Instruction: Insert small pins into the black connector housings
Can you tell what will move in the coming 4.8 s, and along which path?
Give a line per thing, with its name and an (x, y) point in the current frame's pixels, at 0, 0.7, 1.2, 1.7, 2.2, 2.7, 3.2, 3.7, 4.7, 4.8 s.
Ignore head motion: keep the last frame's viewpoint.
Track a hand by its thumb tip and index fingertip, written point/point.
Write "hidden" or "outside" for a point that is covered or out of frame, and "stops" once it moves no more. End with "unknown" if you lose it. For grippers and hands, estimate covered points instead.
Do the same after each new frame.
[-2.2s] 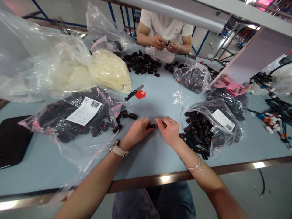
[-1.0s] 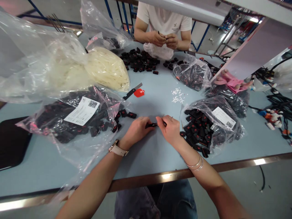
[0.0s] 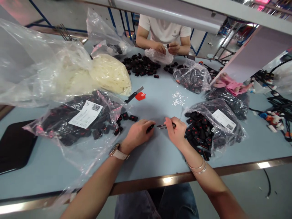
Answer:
black connector housing: (150, 128) (128, 114) (128, 114) (127, 115) (127, 115) hidden hidden hidden hidden hidden
black connector housing: hidden (181, 138) (181, 138) (176, 131) (157, 127) stops
small metal snips: (167, 125) (181, 122) (192, 119) (177, 124) (165, 129) (171, 123) (178, 128) stops
left hand: (152, 128)/(154, 124) (129, 116)/(128, 109) (132, 117)/(127, 111) (150, 124)/(147, 124) (154, 130)/(159, 126) (155, 128)/(159, 126) stops
right hand: (167, 120)/(166, 126) (182, 111)/(178, 120) (180, 118)/(181, 122) (176, 133)/(177, 132) (155, 131)/(159, 131) (168, 125)/(169, 124) (169, 101)/(175, 92) (172, 96)/(173, 95) (151, 107)/(155, 106) (148, 108)/(152, 107)

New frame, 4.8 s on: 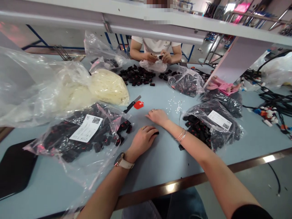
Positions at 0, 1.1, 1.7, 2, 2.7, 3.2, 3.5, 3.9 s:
black connector housing: (156, 133) (156, 133) (154, 134) (153, 132) (150, 133) (150, 133) (149, 133) (151, 132)
left hand: (156, 134)/(159, 132) (156, 134)/(159, 132) (154, 135)/(157, 130) (154, 135)/(154, 131) (153, 134)/(152, 134) stops
right hand: (147, 115)/(151, 114) (166, 116)/(164, 114) (163, 118)/(161, 120) (157, 128)/(154, 129) (157, 132)/(153, 132) (157, 132)/(153, 131) (157, 133)/(153, 133) (157, 130)/(156, 131)

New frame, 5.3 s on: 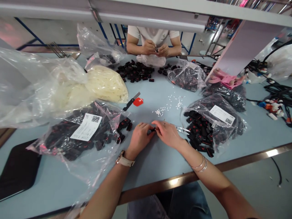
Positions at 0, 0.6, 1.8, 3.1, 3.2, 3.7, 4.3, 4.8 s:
small metal snips: (182, 130) (182, 130) (168, 118) (165, 121) stops
right hand: (158, 129)/(152, 124) (159, 129)/(153, 121) (166, 118)/(168, 119) (159, 123)/(163, 123) stops

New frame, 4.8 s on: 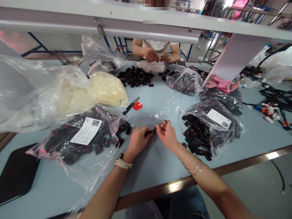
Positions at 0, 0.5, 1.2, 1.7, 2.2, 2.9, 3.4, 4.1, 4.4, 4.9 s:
black connector housing: (150, 132) (150, 132) (149, 132) (150, 132) (131, 127) (120, 123) hidden hidden hidden hidden
black connector housing: (184, 145) (184, 145) (184, 145) (184, 145) (184, 145) (184, 145) (184, 145) (170, 140) (155, 134) (154, 133)
small metal snips: (162, 125) (161, 126) (158, 127) (159, 127) (164, 127) (163, 128) (196, 111) (173, 138) (161, 129) (162, 118)
left hand: (152, 134)/(150, 134) (152, 134)/(150, 134) (151, 133)/(150, 134) (152, 133)/(151, 133) (133, 127)/(132, 125) (132, 126)/(125, 119) (148, 130)/(147, 127) (153, 133)/(153, 130) (155, 136)/(156, 133) (153, 135)/(154, 132)
right hand: (157, 126)/(161, 127) (156, 127)/(160, 128) (154, 128)/(156, 129) (156, 128)/(160, 129) (157, 129)/(164, 128) (158, 130)/(162, 128) (189, 112)/(189, 112) (173, 141)/(169, 140) (159, 131)/(158, 128) (161, 119)/(161, 119)

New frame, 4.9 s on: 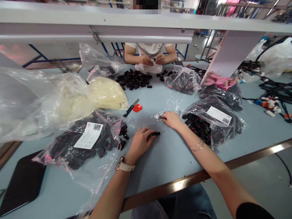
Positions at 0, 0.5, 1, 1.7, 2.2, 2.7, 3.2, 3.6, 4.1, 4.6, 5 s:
black connector housing: (155, 134) (155, 134) (155, 133) (151, 130) (149, 130) stops
small metal snips: (162, 118) (161, 118) (162, 118) (159, 122) (158, 123) (158, 124) (156, 126) (154, 128) (156, 123) stops
left hand: (154, 135)/(155, 133) (154, 135)/(155, 132) (154, 135)/(156, 132) (150, 132)/(151, 130) stops
right hand: (161, 119)/(162, 119) (161, 120)/(162, 121) (162, 120)/(161, 120) (156, 125)/(158, 127) (152, 127)/(155, 130) (152, 128)/(154, 131) (153, 129)/(154, 131) (152, 129)/(152, 131) (151, 127)/(151, 128) (151, 128)/(152, 129) (151, 128)/(154, 130)

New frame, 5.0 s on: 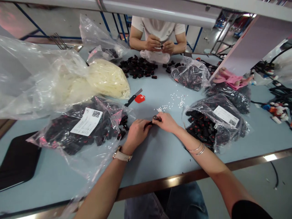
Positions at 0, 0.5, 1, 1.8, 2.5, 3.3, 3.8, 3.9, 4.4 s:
small metal snips: (157, 119) (158, 117) (158, 117) (163, 115) (161, 116) stops
right hand: (152, 122)/(155, 124) (152, 120)/(154, 122) (151, 121)/(156, 121) (157, 111)/(158, 119) (155, 113)/(158, 120) (155, 114)/(157, 120) (153, 115)/(157, 121) stops

